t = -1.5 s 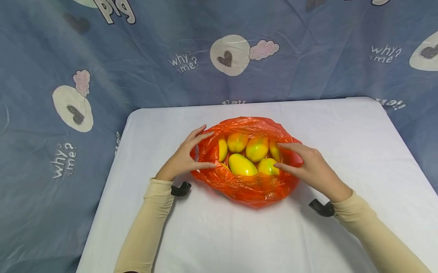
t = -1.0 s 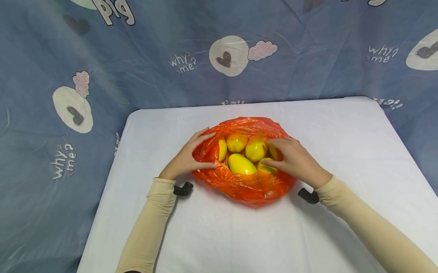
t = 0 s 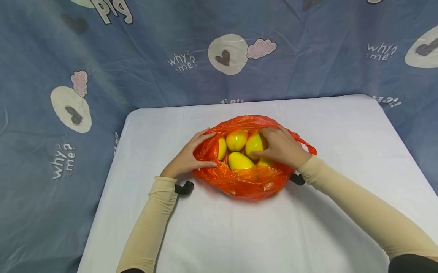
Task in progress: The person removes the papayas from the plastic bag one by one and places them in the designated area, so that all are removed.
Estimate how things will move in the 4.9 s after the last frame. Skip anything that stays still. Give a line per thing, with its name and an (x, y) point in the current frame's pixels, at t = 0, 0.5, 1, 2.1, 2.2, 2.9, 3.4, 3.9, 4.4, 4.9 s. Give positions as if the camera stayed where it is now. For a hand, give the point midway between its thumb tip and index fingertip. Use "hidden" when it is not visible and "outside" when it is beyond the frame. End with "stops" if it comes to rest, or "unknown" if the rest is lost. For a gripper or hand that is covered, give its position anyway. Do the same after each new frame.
yellow papaya: (256, 146) (257, 145) (257, 145) (257, 140) (257, 140) (263, 141) (271, 141) (283, 139) (294, 138) (308, 141)
right hand: (247, 146) (250, 148) (250, 144) (247, 136) (247, 137) (257, 138) (266, 138) (278, 137) (290, 136) (304, 138)

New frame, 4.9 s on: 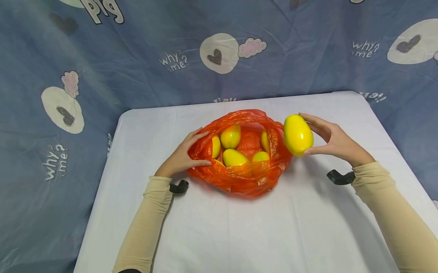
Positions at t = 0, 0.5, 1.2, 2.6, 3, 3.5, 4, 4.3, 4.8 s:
yellow papaya: (298, 136) (309, 137) (317, 142) (321, 149) (314, 147) (304, 146) (312, 147) (316, 148) (319, 148)
right hand: (294, 134) (304, 135) (312, 139) (314, 146) (313, 145) (295, 144) (303, 145) (308, 145) (311, 146)

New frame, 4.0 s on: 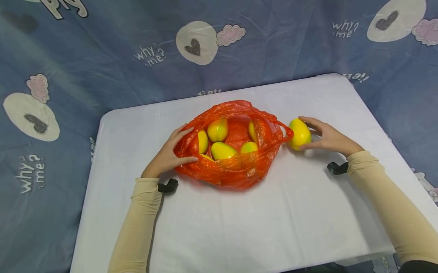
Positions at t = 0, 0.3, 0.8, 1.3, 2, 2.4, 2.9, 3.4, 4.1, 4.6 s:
yellow papaya: (299, 134) (303, 135) (306, 135) (304, 135) (302, 136) (294, 142) stops
right hand: (291, 133) (295, 133) (299, 133) (297, 133) (293, 129) (291, 111) (265, 112) (239, 118) (218, 128) (214, 131)

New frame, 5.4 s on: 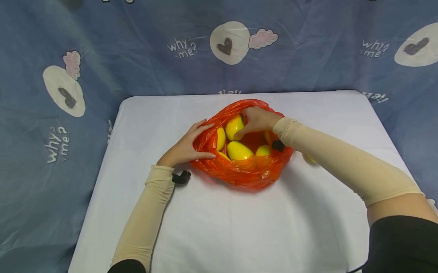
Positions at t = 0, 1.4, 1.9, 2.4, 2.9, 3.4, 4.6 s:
yellow papaya with green streak: (235, 127) (238, 128) (241, 129) (246, 126) (256, 124) (265, 124) (312, 126)
right hand: (229, 128) (231, 126) (235, 126) (242, 124) (252, 121) (263, 121) (309, 124)

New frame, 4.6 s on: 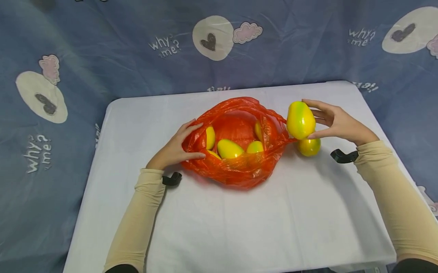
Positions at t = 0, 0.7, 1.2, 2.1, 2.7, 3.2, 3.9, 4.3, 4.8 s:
yellow papaya with green streak: (300, 121) (327, 122) (336, 129) (334, 138) stops
right hand: (297, 119) (324, 120) (334, 127) (330, 136) (322, 136) (324, 135) (325, 134) (324, 133) (328, 128)

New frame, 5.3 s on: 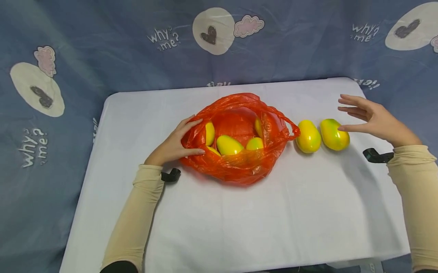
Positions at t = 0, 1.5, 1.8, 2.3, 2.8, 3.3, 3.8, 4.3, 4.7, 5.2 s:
yellow papaya: (230, 146) (230, 146) (230, 146) (230, 146) (230, 146) (228, 147) (228, 148) (229, 146) (231, 141) (235, 132)
right hand: (331, 112) (265, 104) (249, 109) (227, 125) (218, 142) (217, 150) (218, 149) (218, 147) (219, 143) (224, 131)

